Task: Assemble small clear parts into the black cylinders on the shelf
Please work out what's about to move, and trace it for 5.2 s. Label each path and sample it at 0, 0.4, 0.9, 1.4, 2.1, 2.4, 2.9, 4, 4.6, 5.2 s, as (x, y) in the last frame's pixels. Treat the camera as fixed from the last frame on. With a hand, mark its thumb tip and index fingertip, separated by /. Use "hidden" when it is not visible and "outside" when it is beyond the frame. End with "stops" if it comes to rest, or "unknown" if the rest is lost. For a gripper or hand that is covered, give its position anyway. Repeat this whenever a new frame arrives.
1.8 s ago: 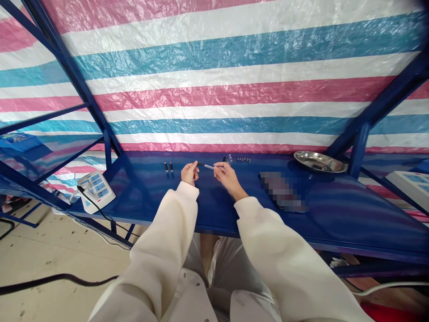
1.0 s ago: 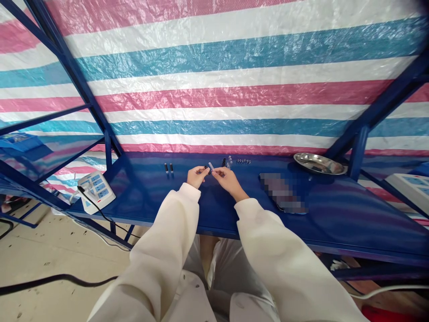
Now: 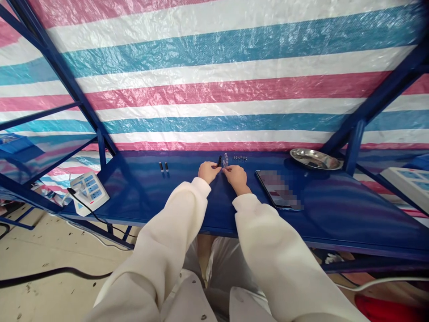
small black cylinder: (167, 166) (167, 166) (167, 166) (167, 166) (168, 166) (169, 166) (169, 166) (201, 170) (210, 170) (217, 169)
small clear tube: hidden hidden hidden hidden hidden hidden hidden (207, 169) (225, 168) (225, 169)
left hand: (221, 168)/(220, 168) (221, 171)/(220, 172) (223, 170)/(219, 171) (198, 165)/(183, 152) (180, 165)/(160, 161) (180, 165)/(160, 161) (179, 164)/(170, 160) (202, 163)/(202, 167) (214, 171)/(213, 170) (219, 172)/(218, 173)
right hand: (224, 169)/(225, 171) (224, 169)/(225, 171) (224, 169)/(224, 171) (225, 170)/(226, 172) (218, 168)/(221, 180) (217, 169)/(223, 180) (216, 169)/(224, 179) (209, 170)/(208, 170) (225, 175)/(225, 175) (225, 173)/(226, 174)

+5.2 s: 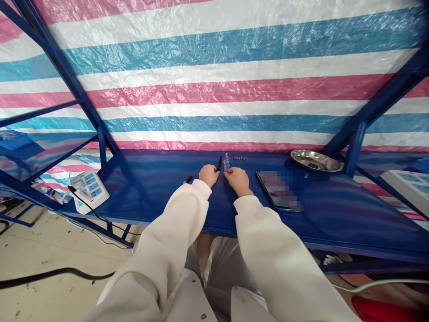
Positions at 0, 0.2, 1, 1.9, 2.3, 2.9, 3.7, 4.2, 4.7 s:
small black cylinder: (188, 179) (188, 179) hidden (203, 172) (202, 171) (194, 166) (208, 169) (219, 171) (219, 171)
small clear tube: (185, 182) (185, 182) hidden (206, 173) (206, 172) (203, 172) (226, 171) stops
left hand: (219, 172)/(219, 173) (220, 172)/(219, 173) (200, 169)/(196, 163) (204, 171)/(200, 170) (204, 168)/(200, 168) (196, 163)/(192, 164) (211, 171)/(209, 170) (220, 173)/(219, 173) (217, 176)/(214, 169)
right hand: (225, 173)/(226, 174) (225, 173)/(226, 174) (223, 174)/(226, 179) (207, 173)/(207, 178) (209, 169)/(209, 176) (207, 174)/(209, 176) (226, 177)/(224, 177) (226, 176)/(227, 176) (226, 177)/(228, 176)

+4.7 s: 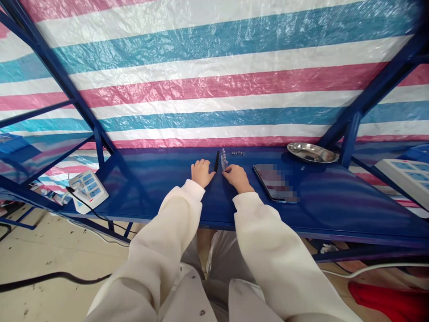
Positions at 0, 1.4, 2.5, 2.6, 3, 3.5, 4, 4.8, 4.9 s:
small black cylinder: (216, 167) (214, 164) (213, 167) (213, 167) (209, 162) (207, 161) (165, 160) (158, 162) (159, 164)
small clear tube: (225, 168) (223, 167) (218, 169) (218, 169) (212, 167) (211, 164) hidden hidden hidden
left hand: (214, 172)/(211, 165) (210, 165)/(209, 166) (213, 167)/(212, 167) (212, 166)/(210, 166) (211, 166)/(207, 161) (214, 164)/(211, 167) (167, 163)/(167, 164) (163, 172)/(158, 170) (164, 173)/(159, 172)
right hand: (224, 173)/(225, 172) (222, 173)/(223, 173) (215, 172)/(215, 171) (214, 172)/(215, 171) (213, 170)/(214, 170) (213, 168)/(212, 168) (213, 167)/(211, 164) (220, 161)/(221, 164) (227, 160)/(227, 162)

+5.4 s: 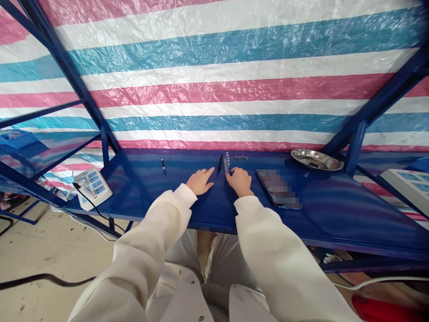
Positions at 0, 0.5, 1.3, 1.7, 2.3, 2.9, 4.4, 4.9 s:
small black cylinder: hidden hidden (196, 166) (206, 169) (208, 170) (207, 174) (168, 164) (167, 164)
small clear tube: hidden hidden (227, 168) (215, 171) (213, 172) (210, 175) hidden hidden
left hand: (212, 183)/(214, 169) (217, 170)/(220, 165) (195, 164)/(192, 166) (203, 168)/(202, 166) (205, 169)/(204, 167) (208, 173)/(206, 172) (171, 168)/(169, 168) (170, 168)/(169, 169)
right hand: (228, 173)/(231, 172) (226, 173)/(228, 172) (226, 172)/(228, 173) (216, 176)/(216, 177) (217, 176)/(217, 178) (210, 176)/(211, 179) (207, 181)/(205, 183) (207, 181)/(205, 182)

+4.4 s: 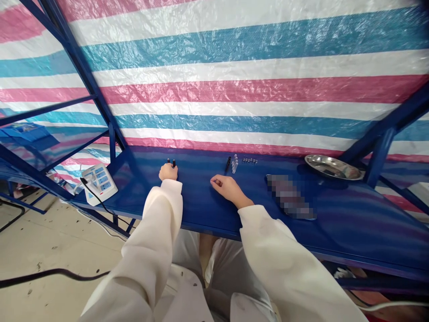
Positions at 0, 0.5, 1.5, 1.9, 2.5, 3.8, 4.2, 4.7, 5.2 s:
small black cylinder: hidden hidden hidden hidden (208, 168) (211, 167) (211, 166) (213, 169) (216, 173)
left hand: (176, 167)/(174, 167) (175, 168)/(174, 168) (219, 176)/(227, 163) (225, 170)/(225, 168) (206, 169)/(205, 169) (209, 168)/(205, 167) (208, 166)/(206, 166) (210, 168)/(207, 167) (215, 171)/(211, 169)
right hand: (213, 183)/(211, 184) (213, 183)/(211, 184) (230, 178)/(229, 174) (227, 177)/(228, 172) (227, 176)/(229, 171) (227, 167)/(229, 169) (229, 165)/(230, 168) (226, 167)/(227, 170) (221, 171)/(222, 174)

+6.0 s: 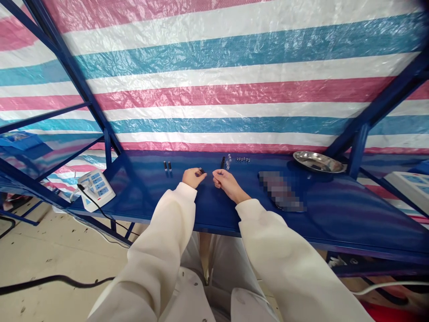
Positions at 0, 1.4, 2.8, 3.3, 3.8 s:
small black cylinder: (202, 171) (174, 166) stops
small black cylinder: hidden (222, 164) (212, 166) (205, 169) (206, 168)
left hand: (205, 174)/(202, 177) (176, 171)/(175, 171) (212, 166)/(210, 166) (204, 168)/(201, 169) (205, 168)/(202, 169)
right hand: (212, 172)/(215, 174) (212, 173)/(216, 175) (222, 173)/(224, 168) (220, 175)/(219, 171) (221, 169)/(221, 170)

